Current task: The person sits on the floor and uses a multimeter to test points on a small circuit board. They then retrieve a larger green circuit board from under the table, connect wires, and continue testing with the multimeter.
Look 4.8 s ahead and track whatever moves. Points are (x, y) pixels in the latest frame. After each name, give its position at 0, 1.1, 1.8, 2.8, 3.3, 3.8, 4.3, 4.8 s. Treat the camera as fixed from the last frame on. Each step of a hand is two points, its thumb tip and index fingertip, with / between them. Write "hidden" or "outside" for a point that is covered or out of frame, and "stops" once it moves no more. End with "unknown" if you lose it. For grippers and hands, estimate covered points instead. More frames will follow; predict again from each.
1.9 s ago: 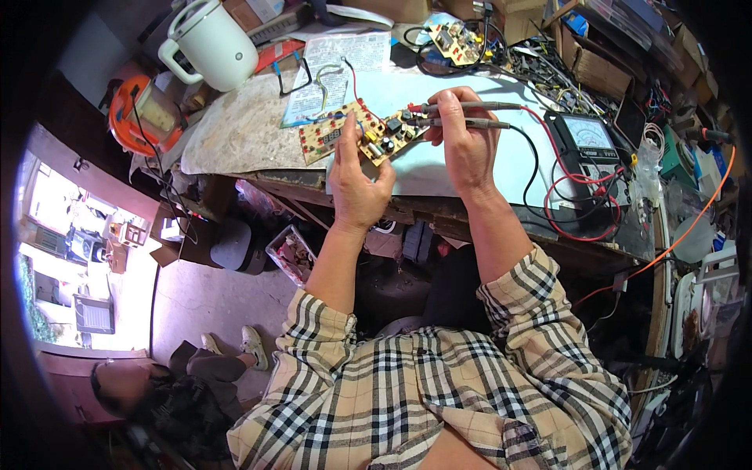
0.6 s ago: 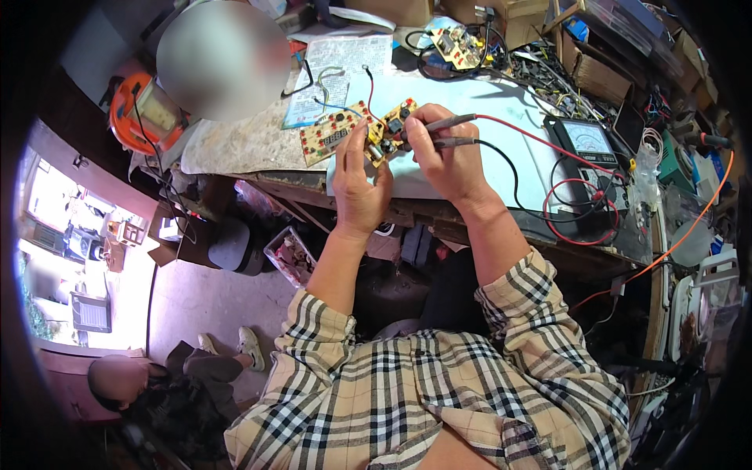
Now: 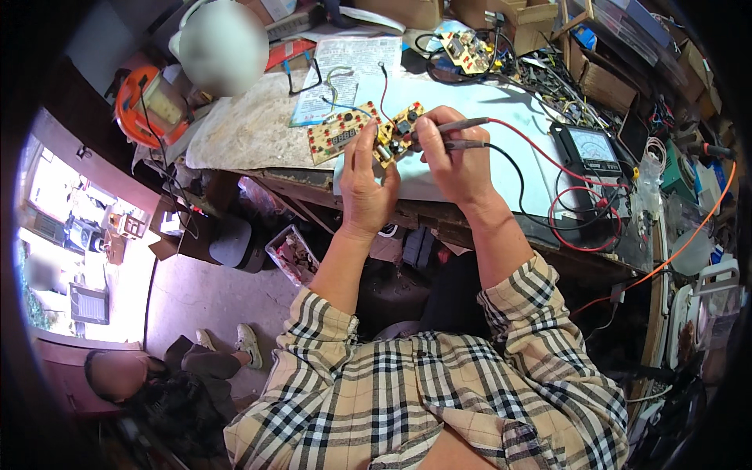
small yellow circuit board with green underside: (398, 133) (397, 133) (385, 136) (392, 133) (386, 124) (386, 119) (409, 132) (420, 134)
red and black multimeter probes: (458, 134) (449, 138) (442, 137) (477, 135) (477, 133) (477, 125) (483, 125) (513, 101)
left hand: (392, 161)/(372, 122) (389, 162)/(376, 120) (386, 158)/(365, 124) (380, 147)/(361, 128) (358, 130)/(366, 135) (357, 129)/(367, 136) (382, 144)/(387, 128) (417, 140)/(407, 128)
right hand: (421, 124)/(420, 131) (411, 126)/(411, 131) (405, 129)/(407, 130) (436, 111)/(429, 118) (440, 106)/(432, 116) (445, 102)/(436, 113) (471, 93)/(460, 98) (526, 94)/(519, 92)

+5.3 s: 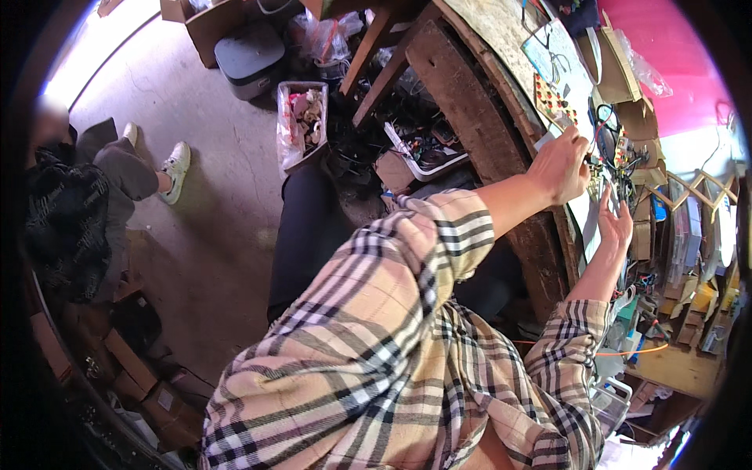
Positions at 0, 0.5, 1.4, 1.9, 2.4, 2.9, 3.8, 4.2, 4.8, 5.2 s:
small yellow circuit board with green underside: (595, 174) (583, 158) hidden hidden hidden hidden hidden hidden hidden hidden
round metal motor part: hidden (439, 160) (439, 160) (439, 160) (438, 160) (437, 160) (427, 133) (426, 138) (422, 142) (423, 144)
left hand: (579, 173)/(582, 156) (390, 227)/(390, 223) (415, 193)/(415, 194) (421, 201)/(419, 202) (424, 201)/(425, 202) (424, 196)/(424, 195) (424, 195)/(422, 196) stops
right hand: (620, 198)/(605, 185) (553, 195)/(542, 186) (443, 209)/(441, 212) (452, 180)/(462, 175) (438, 180)/(456, 150) (437, 177)/(452, 146) (455, 133)/(426, 134) (455, 134)/(419, 138) (446, 140)/(416, 144) (445, 140)/(416, 146)

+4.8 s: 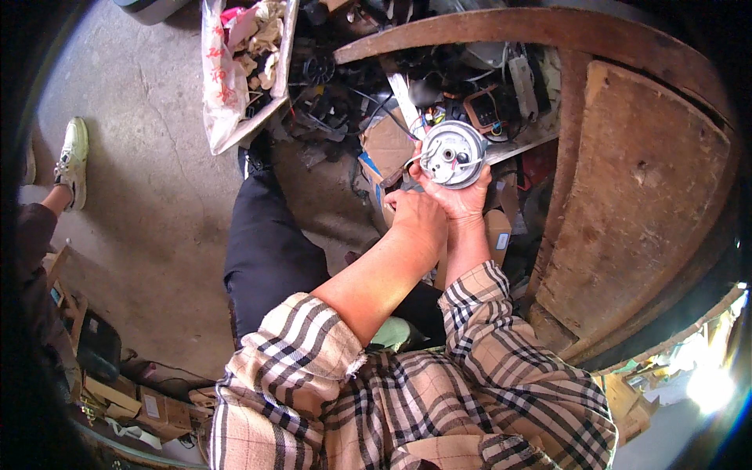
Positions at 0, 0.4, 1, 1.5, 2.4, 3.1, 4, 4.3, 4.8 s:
round metal motor part: (452, 154) (451, 153) (444, 150) (476, 142) (462, 135) stops
green circuit board in brown housing with power cord: (483, 109) (483, 109) (483, 109) (483, 109) (490, 113) (496, 127) (481, 138) (482, 137) (507, 172)
right hand: (492, 167)/(434, 132) (488, 160)/(433, 133) (473, 151)/(431, 135) (452, 149)/(502, 141) (469, 88)/(507, 128) (518, 139)/(496, 122) (510, 160)/(475, 124) (512, 157)/(481, 123) (534, 204)/(502, 154)

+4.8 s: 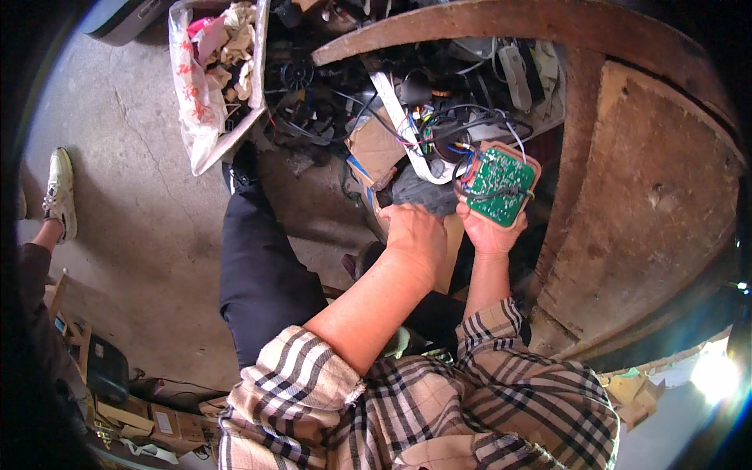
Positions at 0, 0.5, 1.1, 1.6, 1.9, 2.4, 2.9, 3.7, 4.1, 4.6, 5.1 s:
green circuit board in brown housing with power cord: (499, 184) (497, 219) (514, 233) (514, 277) (514, 283) (497, 287) (514, 272) (454, 288) (449, 294) (501, 226) (500, 239)
left hand: (426, 241)/(421, 225) (418, 230)/(411, 218) (347, 223)/(341, 212) (400, 228)/(435, 203) (446, 331)/(462, 255) (458, 332)/(484, 291) (493, 357)/(505, 329) unknown
right hand: (529, 213)/(494, 156) (526, 246)/(482, 178) (528, 242)/(475, 188) (550, 286)/(518, 235) (541, 288)/(519, 242) (521, 292)/(514, 254) (536, 288)/(535, 252) (451, 301)/(438, 224) (490, 305)/(442, 265) (518, 246)/(508, 215) (535, 263)/(521, 219)

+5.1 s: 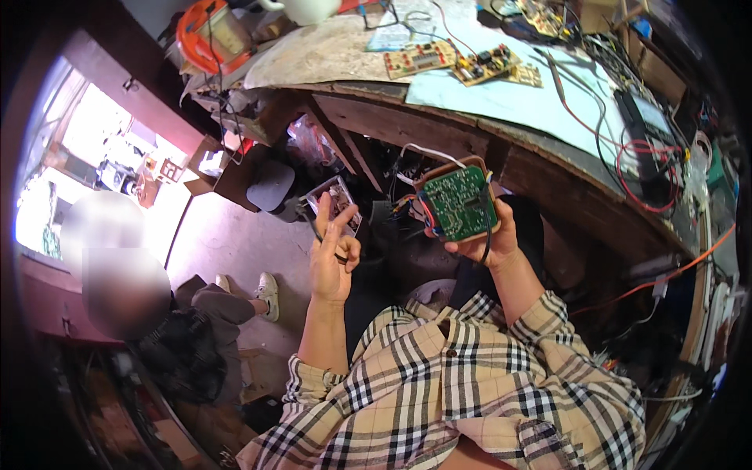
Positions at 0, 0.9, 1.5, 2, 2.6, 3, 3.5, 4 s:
green circuit board in brown housing with power cord: (458, 202) (441, 195) (416, 215) (415, 218) (405, 224) (384, 227) (407, 256) (409, 255)
left hand: (328, 221)/(326, 196) (398, 231)/(354, 191) (392, 224)/(367, 203) (397, 222)/(368, 206) (389, 226)/(367, 208) (368, 227)/(349, 210) (395, 248)/(378, 216) (374, 225)/(382, 208)
right hand: (502, 197)/(448, 177) (477, 181)/(428, 176) (448, 199)/(407, 206) (444, 205)/(408, 214) (432, 210)/(395, 227) (427, 212)/(401, 222) (419, 237)/(408, 231) (424, 234)/(414, 225)

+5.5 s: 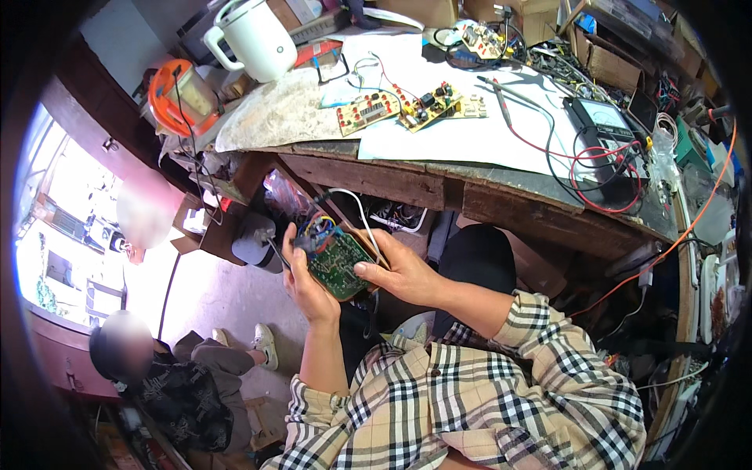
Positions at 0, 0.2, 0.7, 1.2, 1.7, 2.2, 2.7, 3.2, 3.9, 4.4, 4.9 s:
small yellow circuit board with green underside: (429, 108) (429, 108) (432, 107) (403, 90) (417, 75) (413, 81) stops
red and black multimeter probes: (505, 101) (505, 101) (505, 101) (505, 101) (502, 96) (499, 90) (501, 81) (421, 44) (401, 46) (425, 61) (528, 13)
green circuit board in brown housing with power cord: (341, 264) (345, 234) (341, 151) (282, 118) (380, 85) (423, 115) (425, 113) (423, 108) (424, 111) (413, 104) (430, 112)
tan display board with red buttons: (368, 110) (368, 110) (368, 110) (357, 105) (353, 104) stops
left hand: (297, 249)/(295, 224) (298, 215)/(300, 196) (286, 130)/(280, 123) (225, 99)/(221, 97) (343, 51)/(322, 41) (381, 82)/(370, 81) (390, 90)/(373, 83) (394, 87)/(383, 74) (421, 54)/(424, 63) (396, 51)/(403, 53) (396, 93)/(370, 75)
right hand: (356, 266)/(352, 238) (359, 225)/(357, 210) (442, 117)/(438, 69) (430, 86)/(430, 80) (438, 67)/(436, 62) (502, 83)/(510, 82) (500, 95)/(505, 91) (434, 64)/(440, 61) (427, 53)/(424, 37) (431, 62)/(422, 51) (512, 31)/(515, 50)

